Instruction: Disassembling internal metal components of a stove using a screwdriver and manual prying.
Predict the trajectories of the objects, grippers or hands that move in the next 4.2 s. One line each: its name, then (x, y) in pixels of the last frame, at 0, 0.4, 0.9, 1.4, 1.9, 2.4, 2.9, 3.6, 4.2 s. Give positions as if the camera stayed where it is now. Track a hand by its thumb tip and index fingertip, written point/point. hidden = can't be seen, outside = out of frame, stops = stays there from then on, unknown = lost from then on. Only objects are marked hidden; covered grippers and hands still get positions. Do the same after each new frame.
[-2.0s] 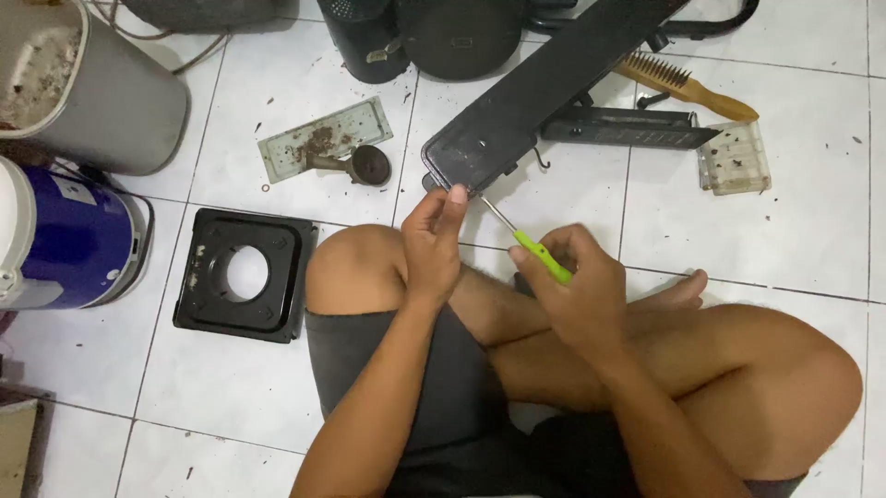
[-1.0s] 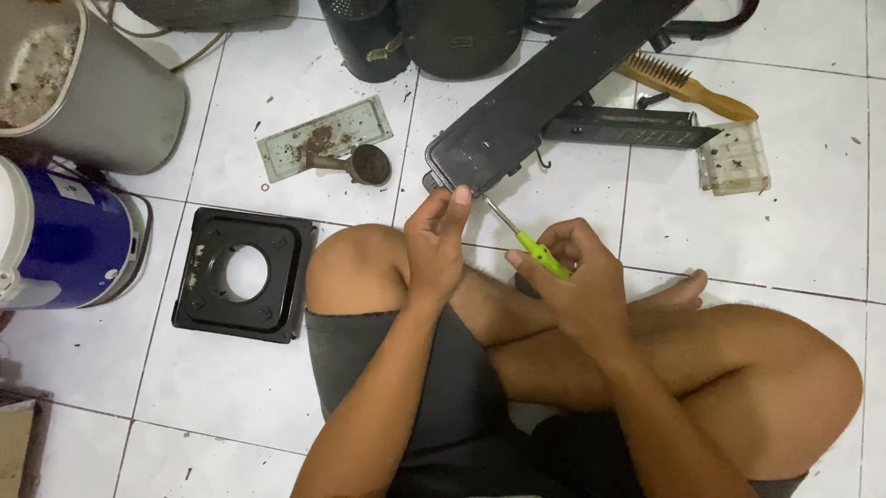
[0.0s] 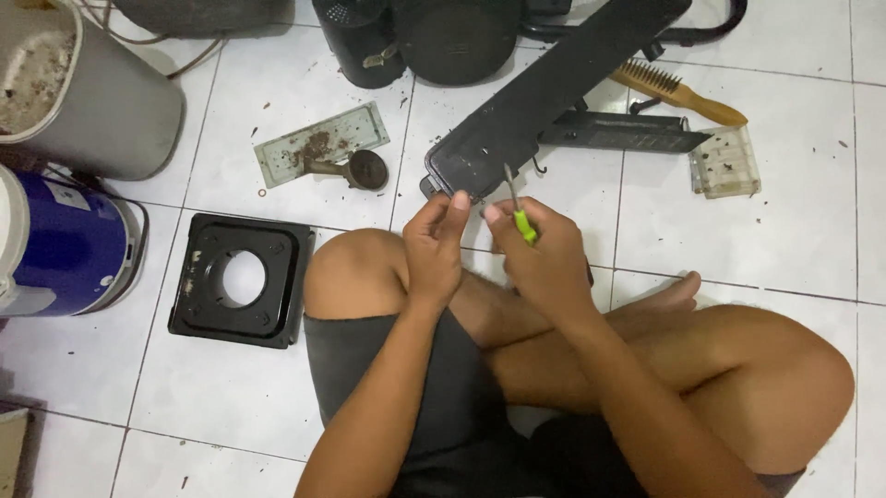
green-handled screwdriver: (522, 219) (519, 210) (523, 208) (551, 213) (581, 214) (547, 260) (547, 259) (760, 162) hidden
black stove frame with metal bracket: (533, 152) (536, 145) (530, 151) (528, 152) (526, 155) (522, 157) (525, 158) (539, 152) (563, 147)
long black side panel: (556, 86) (557, 85) (551, 88) (538, 93) (533, 96) (517, 108) (523, 107) (557, 88) (548, 107)
left hand: (460, 197)/(472, 218) (461, 194)/(472, 216) (460, 194)/(469, 222) (461, 194)/(467, 224) (457, 192)/(465, 223) (458, 192)/(469, 220) (461, 194)/(470, 220) (461, 193)/(467, 227) (450, 215)/(466, 201)
right hand: (493, 214)/(489, 222) (484, 212)/(481, 211) (485, 214)/(488, 206) (513, 227)/(520, 218) (550, 229)/(549, 223) (557, 265)/(552, 262) (558, 264)/(551, 261) (783, 176)/(769, 169) (785, 152)/(777, 154)

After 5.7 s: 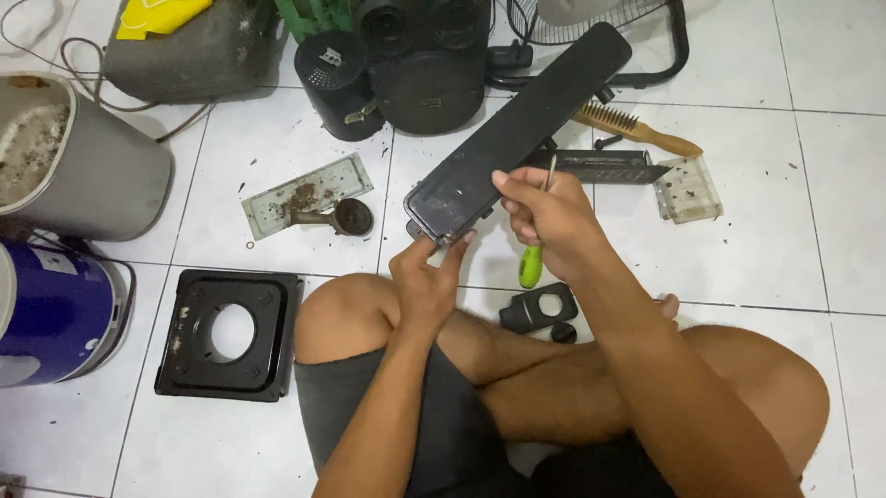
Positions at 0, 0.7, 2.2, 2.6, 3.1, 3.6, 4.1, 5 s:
green-handled screwdriver: (533, 256) (552, 261) (626, 227) (625, 236) (628, 179) hidden hidden hidden
black stove frame with metal bracket: (485, 212) (452, 183) (521, 148) (512, 151) (500, 154) (505, 154) (511, 154) (515, 156)
long black side panel: (521, 130) (535, 121) (626, 139) (619, 141) stops
left hand: (465, 241)/(463, 241) (473, 252)/(472, 247) (477, 250)/(474, 232) (471, 248)/(477, 228) (468, 247)/(474, 225) (394, 215)/(423, 208) (420, 229)/(419, 227) (433, 205)/(433, 208)
right hand: (501, 178)/(499, 189) (531, 176)/(527, 176) (639, 153)/(630, 161) (621, 167)/(623, 161) (590, 185)/(586, 177) (487, 226)/(487, 213) (503, 226)/(499, 212) (519, 218)/(503, 206)

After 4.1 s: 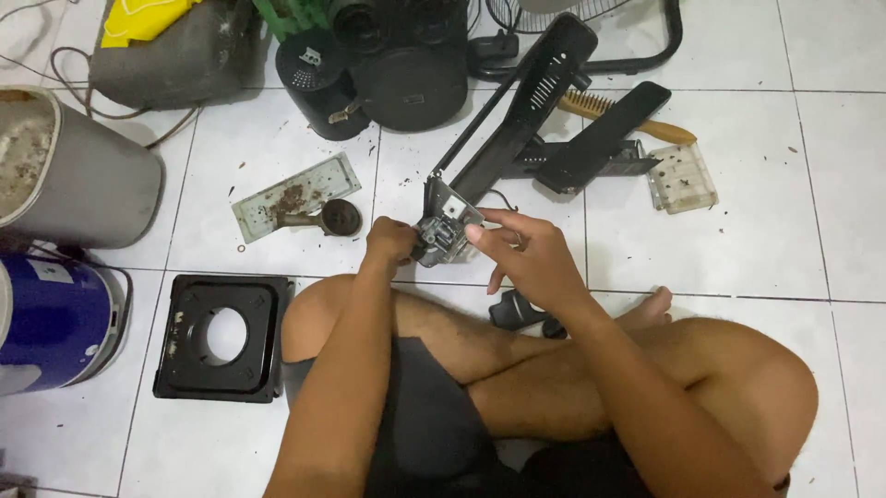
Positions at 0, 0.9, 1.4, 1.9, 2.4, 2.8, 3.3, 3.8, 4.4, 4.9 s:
green-handled screwdriver: hidden hidden hidden hidden (522, 301) (519, 294) (514, 294) (513, 285) (525, 289) (547, 271)
black stove frame with metal bracket: (491, 155) (485, 161) (469, 163) (470, 164) (471, 166) (468, 166) (473, 163) (469, 161) (472, 158) (481, 158)
left hand: (410, 233)/(409, 231) (413, 211)/(415, 214) (462, 231)/(433, 185) (467, 231)/(436, 185) (454, 222)/(444, 200) (454, 218)/(446, 199) (461, 214)/(451, 196) (460, 212)/(450, 193) (466, 212)/(452, 194) (458, 215)/(441, 187)
right hand: (475, 232)/(474, 217) (492, 223)/(478, 211) (495, 229)/(479, 215) (497, 226)/(479, 215) (497, 228)/(481, 245) (502, 226)/(479, 250) (504, 226)/(481, 238) (505, 224)/(489, 248) (516, 214)/(503, 251) (526, 277)/(538, 283)

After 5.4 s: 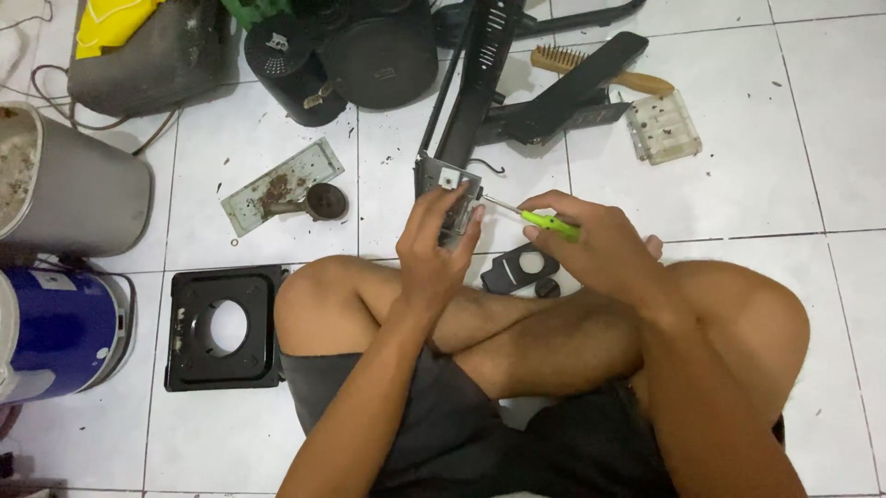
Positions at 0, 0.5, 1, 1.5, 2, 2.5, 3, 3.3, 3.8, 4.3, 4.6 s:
green-handled screwdriver: (536, 219) (523, 219) (517, 219) (509, 220) (508, 215) (521, 219) (520, 215) (517, 216) (497, 211) (509, 219) (516, 221)
left hand: (481, 211)/(463, 186) (463, 208)/(456, 190) (459, 207)/(453, 192) stops
right hand: (539, 234)/(521, 208) (519, 226)/(504, 208) (512, 227)/(500, 213) (527, 218)/(509, 225) (517, 214)/(505, 210) (506, 227)/(511, 201) (513, 212)/(526, 218) (501, 226)/(514, 210) (499, 220)/(496, 211) (515, 227)/(511, 225) (507, 225)/(513, 212)

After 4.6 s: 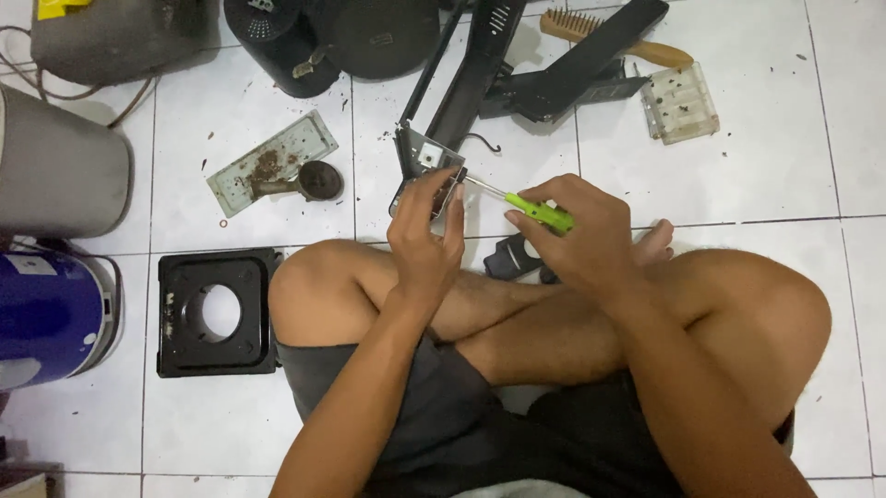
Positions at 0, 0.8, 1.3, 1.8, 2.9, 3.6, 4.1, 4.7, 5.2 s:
green-handled screwdriver: (526, 206) (524, 204) (502, 202) (502, 199) (503, 200) (498, 193) (484, 193) (494, 189) (499, 196)
left hand: (459, 191)/(457, 169) (456, 187)/(454, 169) (443, 185)/(441, 168) (432, 177)/(426, 160) (433, 178)/(428, 163) (428, 178)/(425, 163) (431, 180)/(431, 166) stops
right hand: (516, 210)/(523, 196) (517, 205)/(533, 213) (515, 212)/(504, 191) (497, 210)/(486, 186) (495, 208)/(480, 179) (497, 200)/(481, 183) (490, 202)/(473, 180) (487, 205)/(499, 199) (493, 201)/(515, 197)

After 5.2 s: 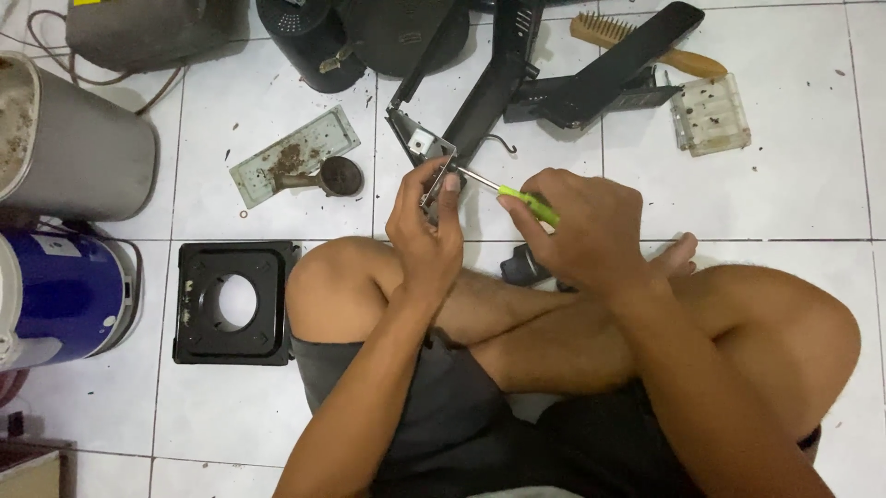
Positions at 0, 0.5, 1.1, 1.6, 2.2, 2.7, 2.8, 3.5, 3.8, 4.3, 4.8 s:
green-handled screwdriver: (515, 195) (519, 199) (530, 202) (523, 204) (525, 203) (523, 207) (526, 204) stops
left hand: (449, 178)/(449, 162) (448, 180)/(448, 166) (456, 184)/(455, 170) (463, 187)/(460, 171) (464, 188)/(460, 172) (466, 189)/(460, 175) (462, 190)/(459, 176) (465, 188)/(459, 174) (467, 189)/(461, 174) (469, 189)/(463, 175) (461, 200)/(463, 172)
right hand: (509, 199)/(531, 197) (516, 192)/(540, 208) (520, 208)/(547, 213) (529, 204)/(548, 230) (533, 205)/(545, 227) (538, 201)/(543, 244) (532, 202)/(543, 228) (522, 218)/(546, 216) (547, 205)/(550, 239) (546, 204)/(546, 240) (547, 197)/(555, 232)

